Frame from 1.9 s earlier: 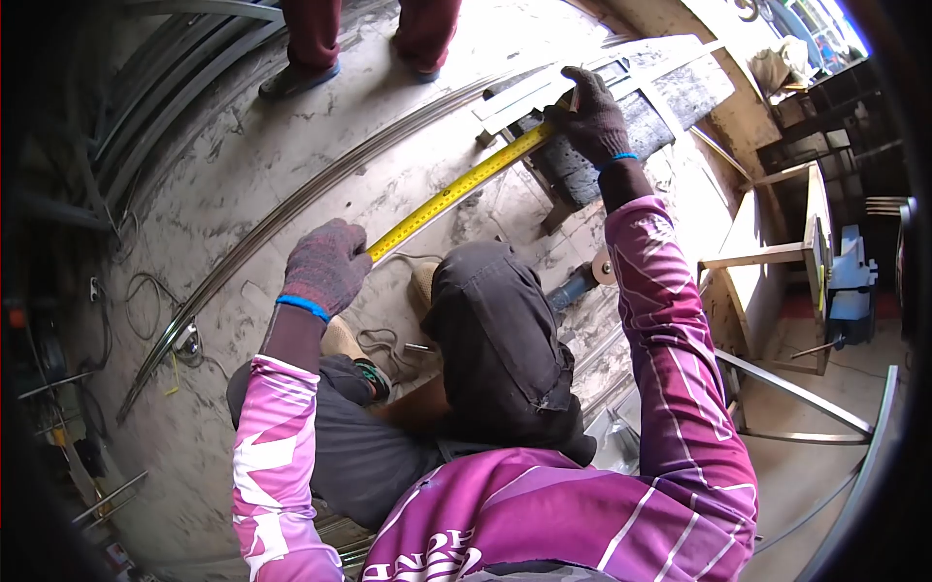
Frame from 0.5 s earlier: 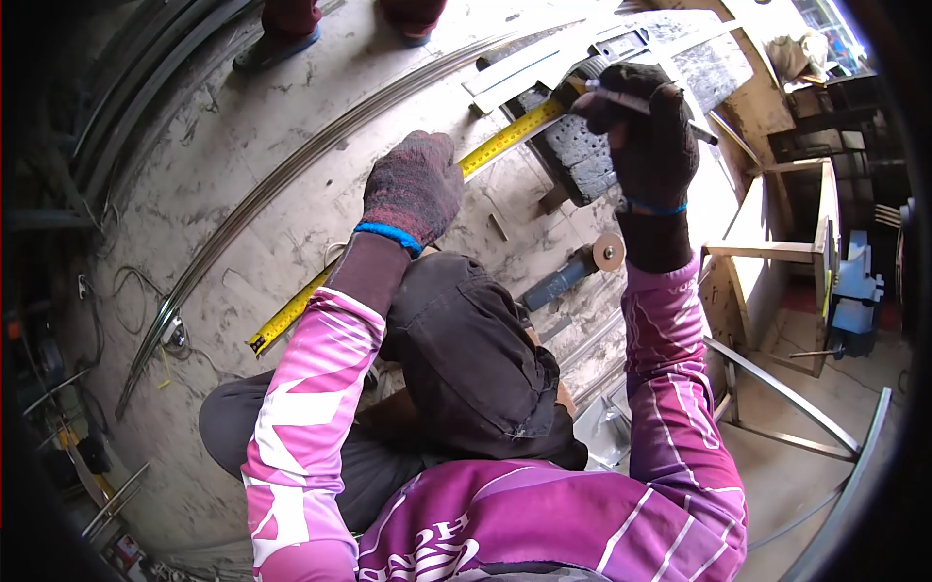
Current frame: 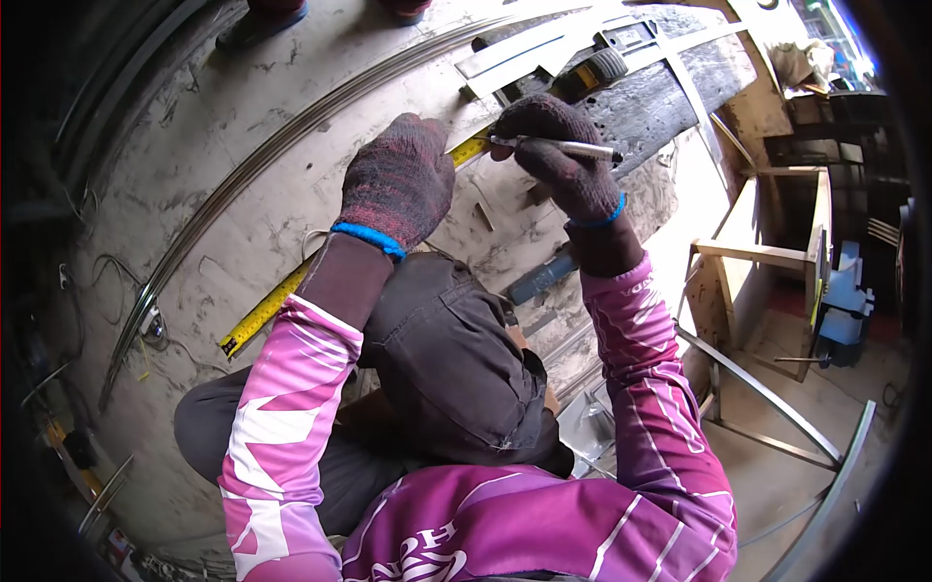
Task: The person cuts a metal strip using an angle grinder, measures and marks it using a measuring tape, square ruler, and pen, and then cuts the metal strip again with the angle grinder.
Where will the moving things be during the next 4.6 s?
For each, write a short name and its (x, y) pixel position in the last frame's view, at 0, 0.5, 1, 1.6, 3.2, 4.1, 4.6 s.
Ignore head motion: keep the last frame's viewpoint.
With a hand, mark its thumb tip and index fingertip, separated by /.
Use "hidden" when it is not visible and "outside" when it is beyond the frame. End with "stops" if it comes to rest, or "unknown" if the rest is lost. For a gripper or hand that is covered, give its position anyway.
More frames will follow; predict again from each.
marking pen: (561, 148) (551, 154) (542, 161) stops
right hand: (514, 150)/(506, 131) (489, 165)/(501, 144) (488, 172)/(493, 153) stops

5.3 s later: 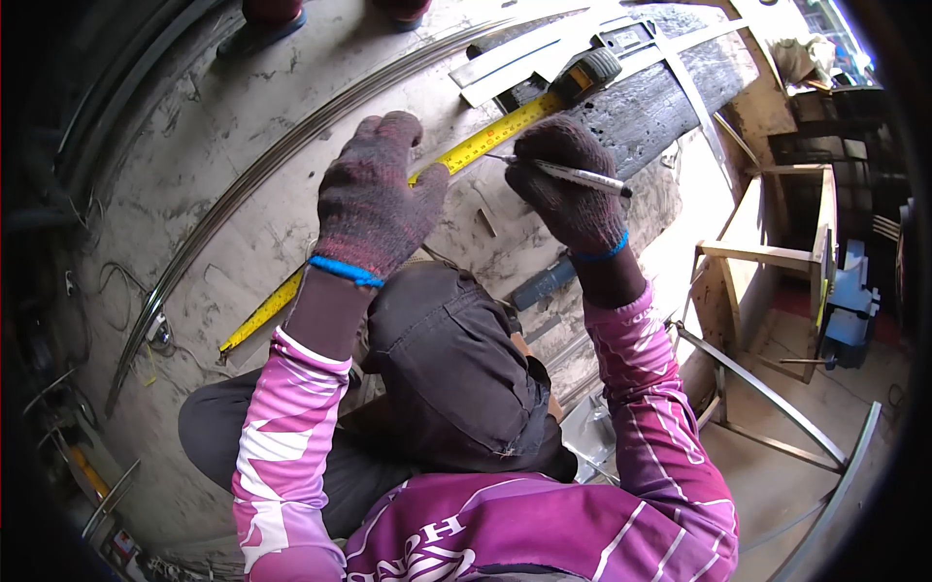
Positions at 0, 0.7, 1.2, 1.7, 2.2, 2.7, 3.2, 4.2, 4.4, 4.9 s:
yellow tape measure: (584, 77) (597, 88) (597, 88) (581, 73) (547, 91) (553, 83) (555, 83) (656, 102) stops
marking pen: (568, 175) (473, 375) (483, 385) (712, 197) (581, 91) (586, 93) (600, 92) hidden hidden hidden
left hand: (423, 163)/(410, 146) (348, 386)/(355, 353) (378, 395)/(364, 353) (264, 344)/(239, 297) (231, 354)/(227, 332) (213, 347)/(209, 324) (273, 300)/(270, 277) (232, 325)/(208, 280) (242, 317)/(220, 272) (235, 317)/(216, 279)
right hand: (509, 175)/(518, 153) (395, 412)/(408, 378) (407, 421)/(395, 383) (685, 149)/(675, 117) (557, 80)/(570, 39) (568, 76)/(578, 37) (580, 76)/(589, 42) (638, 56)/(646, 25) (626, 43)/(611, 16) (712, 98)/(724, 73)

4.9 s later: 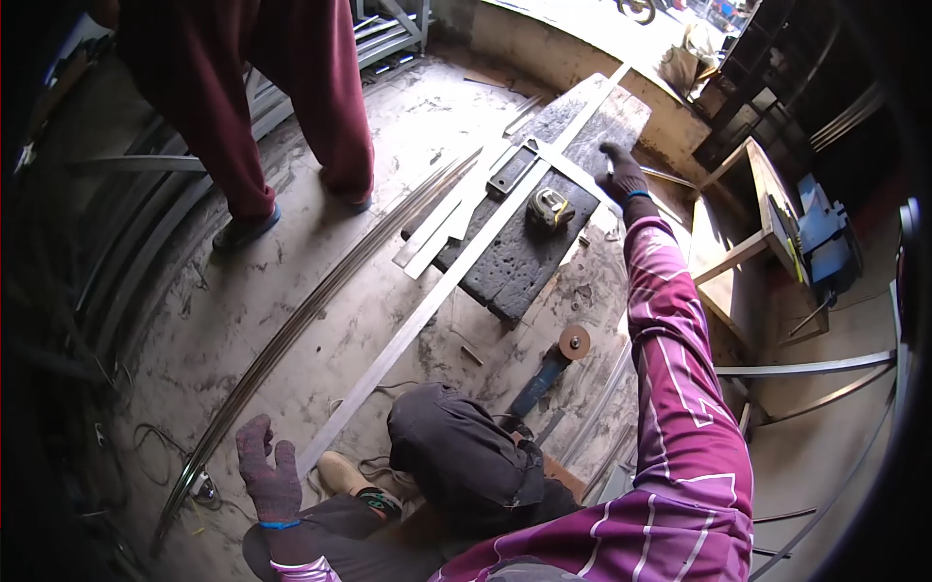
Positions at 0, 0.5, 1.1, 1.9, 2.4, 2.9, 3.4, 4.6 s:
marking pen: hidden hidden (593, 377) (523, 384) (479, 319) (451, 315) (488, 303) (497, 318)
metal square ruler with black handle: (553, 160) (561, 171) (456, 311) (421, 342) (417, 333) (429, 351) stops
left hand: (283, 450)/(266, 423) (278, 443)/(269, 426) (364, 456)/(303, 413) (379, 332)/(368, 309) (378, 336)/(370, 327) (384, 333)/(385, 318) (388, 324)/(386, 314) (367, 336)/(370, 339)
right hand: (599, 173)/(600, 145) (617, 215)/(615, 195) (595, 359)/(592, 337) (504, 390)/(506, 358) (459, 318)/(443, 318) (429, 329)/(426, 319) (475, 298)/(469, 298) (472, 317)/(458, 311)

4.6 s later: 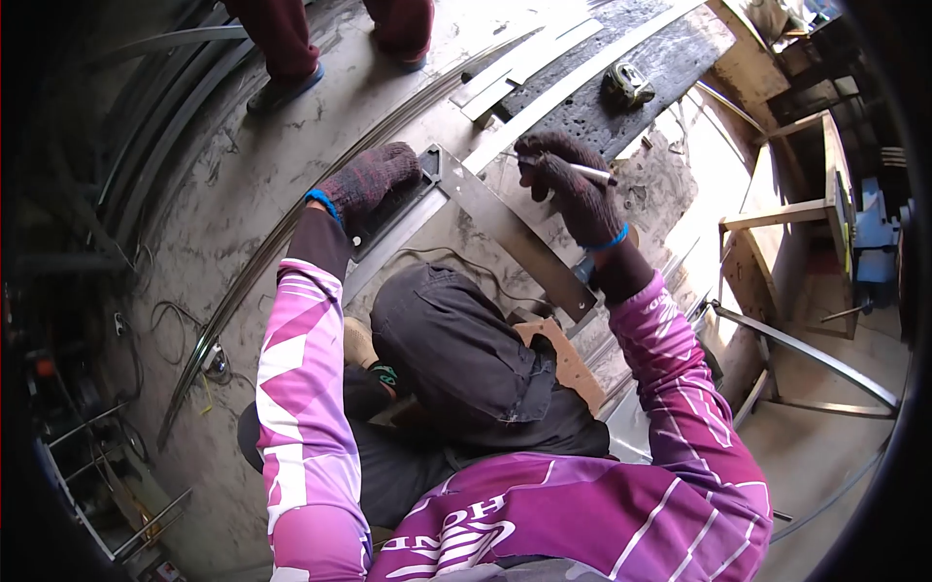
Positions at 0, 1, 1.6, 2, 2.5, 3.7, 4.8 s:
marking pen: (568, 167) (522, 143) (517, 153) (515, 154) (517, 154) (512, 159) (520, 154)
left hand: (409, 177)/(411, 182) (419, 169)/(422, 178) stops
right hand: (539, 159)/(522, 153) (494, 156)/(496, 146) (495, 165)/(493, 150) (496, 164)/(495, 149) (496, 163)/(494, 146) (495, 172)/(495, 156) (504, 170)/(507, 158)

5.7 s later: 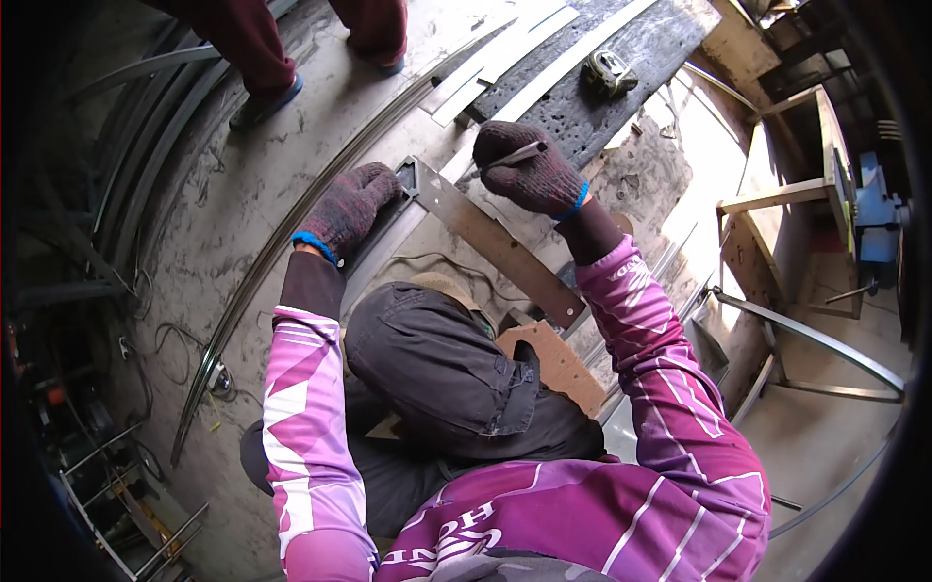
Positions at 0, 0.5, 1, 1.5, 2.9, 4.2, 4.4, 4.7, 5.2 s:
marking pen: (508, 157) (522, 233) (362, 291) (355, 317) (412, 258) (531, 227) (531, 193) (696, 134) (692, 94)
metal square ruler with black handle: (453, 210) (361, 201) (355, 366) (343, 398) (406, 416) (334, 271) (334, 208) (600, 14) (630, 2)
left hand: (392, 183)/(393, 193) (286, 203)/(300, 205) (353, 376)/(361, 364) (283, 351)/(281, 335) (351, 327)/(323, 283) (288, 355)/(333, 350) (213, 342)/(275, 326) (221, 316)/(248, 307) (243, 318)/(243, 303)
right hand: (483, 177)/(479, 165) (490, 253)/(504, 207) (339, 306)/(324, 276) (344, 324)/(356, 313) (377, 264)/(393, 252) (513, 296)/(509, 232) (522, 243)/(507, 193) (681, 136)/(689, 106) (664, 71)/(675, 56)

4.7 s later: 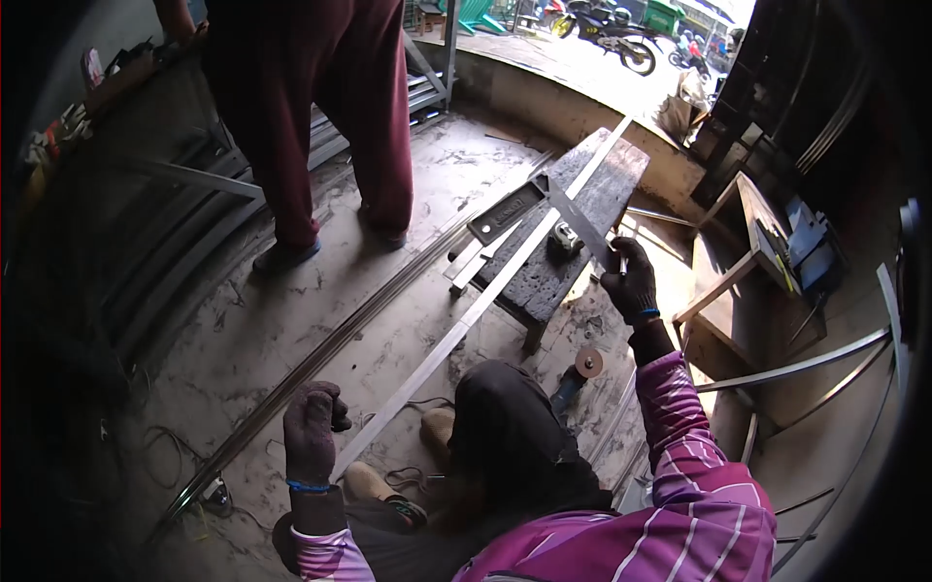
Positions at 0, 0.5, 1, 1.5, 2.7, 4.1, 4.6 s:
marking pen: (622, 263) (622, 237) (621, 219) (423, 357) (523, 264) (553, 277) (542, 247)
metal square ruler with black handle: (556, 204) (576, 178) (580, 191) (586, 202) stops
left hand: (317, 390)/(333, 391) (315, 406)/(311, 398) (324, 401)/(318, 388) (354, 401)/(333, 360) (330, 402)/(325, 385) (351, 407)/(348, 392) (352, 407)/(350, 393)
right hand: (613, 268)/(615, 247) (605, 225)/(612, 211) (609, 225)/(620, 210) (406, 378)/(389, 367) (552, 276)/(551, 268) (569, 289)/(572, 282) (548, 256)/(549, 251)

